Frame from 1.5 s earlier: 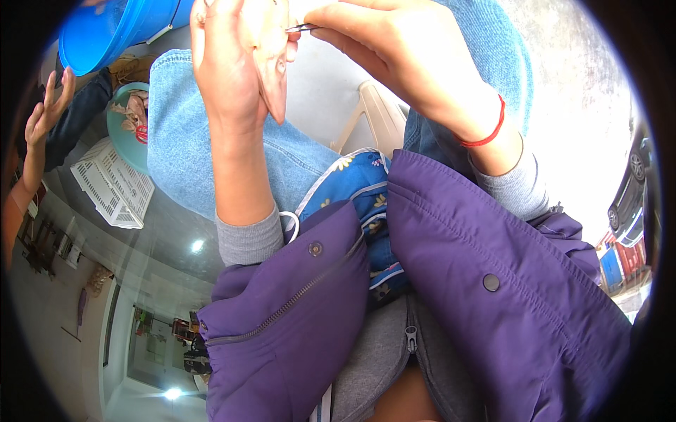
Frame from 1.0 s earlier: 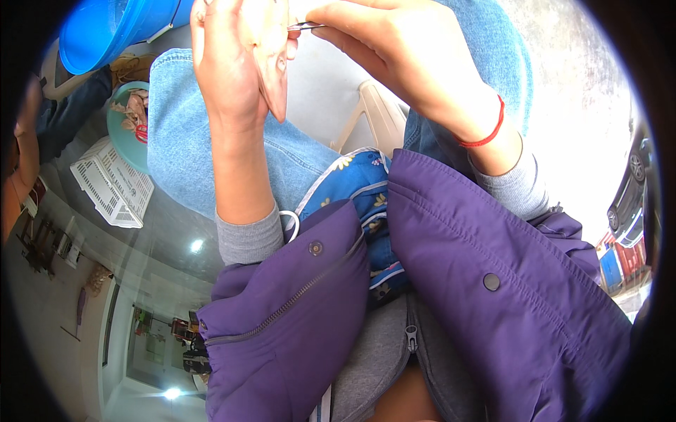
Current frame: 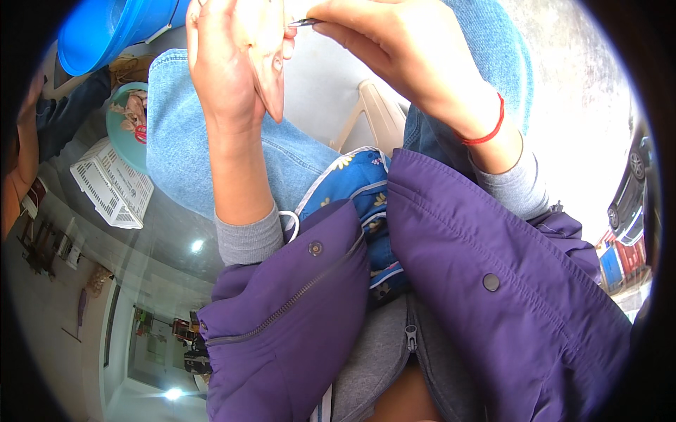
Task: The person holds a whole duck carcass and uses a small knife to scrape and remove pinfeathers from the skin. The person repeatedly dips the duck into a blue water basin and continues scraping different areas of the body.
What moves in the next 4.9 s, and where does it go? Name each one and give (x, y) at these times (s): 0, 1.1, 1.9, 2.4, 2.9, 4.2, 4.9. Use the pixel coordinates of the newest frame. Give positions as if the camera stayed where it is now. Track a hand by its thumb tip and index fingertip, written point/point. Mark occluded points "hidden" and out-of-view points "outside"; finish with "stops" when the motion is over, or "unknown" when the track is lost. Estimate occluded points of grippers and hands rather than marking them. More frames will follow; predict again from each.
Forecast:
raw duck head: (263, 41) (262, 39) (252, 39) (258, 36) (261, 38) (264, 16) (268, 14)
black metal tweezers: (311, 21) (312, 11) (310, 3) (340, 7) outside outside outside
left hand: outside outside outside (181, 1)/outside outside outside (248, 20)/outside
right hand: (338, 31)/(325, 22) (334, 27)/(318, 16) (323, 13)/(312, 1) (320, 22)/(309, 6) (326, 7)/outside (326, 6)/outside (328, 13)/outside

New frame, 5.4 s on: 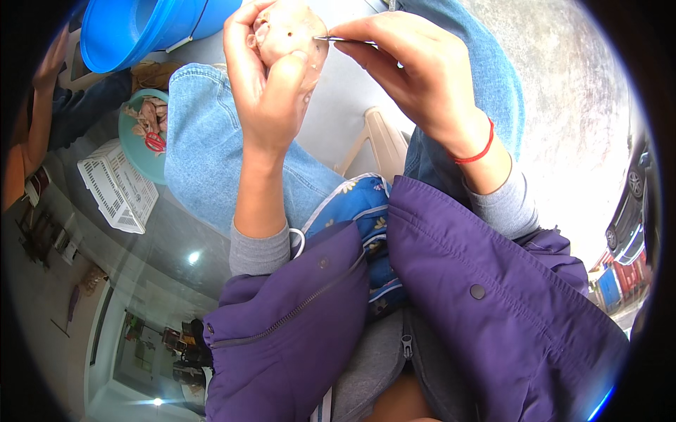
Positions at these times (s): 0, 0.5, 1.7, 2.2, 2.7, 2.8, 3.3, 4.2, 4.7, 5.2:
raw duck head: (298, 44) (294, 47) (296, 47) (296, 46) (299, 45) (299, 46) (299, 45) (300, 46) (302, 25) (301, 29)
black metal tweezers: (351, 40) (351, 42) (351, 41) (354, 40) (345, 38) (347, 36) (345, 40) (377, 17) (348, 23) (344, 25)
left hand: (287, 54)/(261, 3) (276, 56)/(259, 5) (277, 55)/(259, 5) (277, 53)/(259, 5) (276, 52)/(263, 5) (274, 51)/(262, 5) (274, 51)/(261, 4) (275, 51)/(280, 0) (298, 36)/outside (308, 32)/outside
right hand: (343, 52)/(332, 32) (342, 51)/(333, 28) (344, 52)/(334, 30) (350, 48)/(345, 31) (354, 47)/(342, 31) (354, 44)/(345, 28) (351, 48)/(340, 30) (360, 24)/(359, 3) (333, 33)/(335, 15) (333, 35)/(342, 26)

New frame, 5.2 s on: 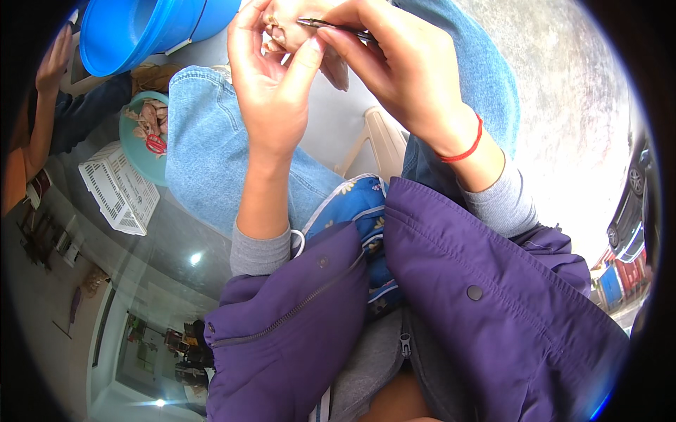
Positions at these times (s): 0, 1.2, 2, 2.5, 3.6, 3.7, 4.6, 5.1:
raw duck head: (298, 32) (297, 56) (286, 59) (280, 43) (285, 42) (285, 42) (286, 53) (282, 67)
left hand: (304, 34)/outside (230, 33)/(277, 4) (219, 36)/(266, 13) (249, 34)/(243, 9) (252, 35)/(250, 10) (253, 34)/(250, 9) (224, 33)/(253, 7) (214, 29)/(280, 18)
right hand: (329, 38)/(338, 29) (356, 5)/outside (334, 35)/(330, 17) (329, 42)/(325, 27) (329, 41)/(330, 30) (330, 39)/(331, 28) (336, 28)/(334, 15) (335, 34)/(331, 17)

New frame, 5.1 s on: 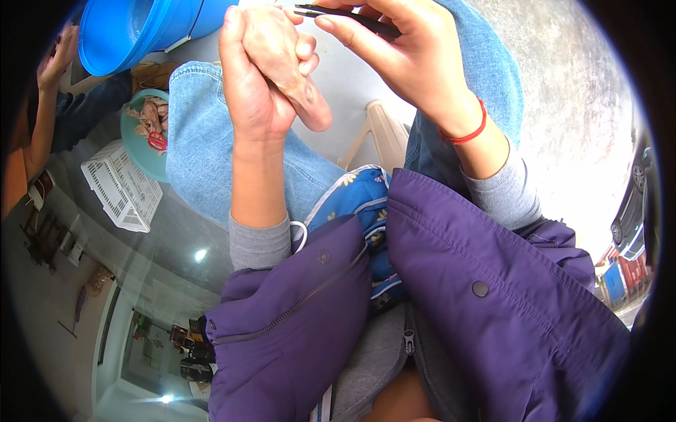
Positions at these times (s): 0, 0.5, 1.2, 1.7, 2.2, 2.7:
raw duck head: (280, 59) (279, 60) (285, 53) (294, 49) (295, 60) (288, 66)
left hand: (211, 24)/(277, 11) (219, 26)/(278, 15) (218, 28)/(267, 6) (241, 16)/outside (258, 12)/outside (248, 16)/(302, 8)

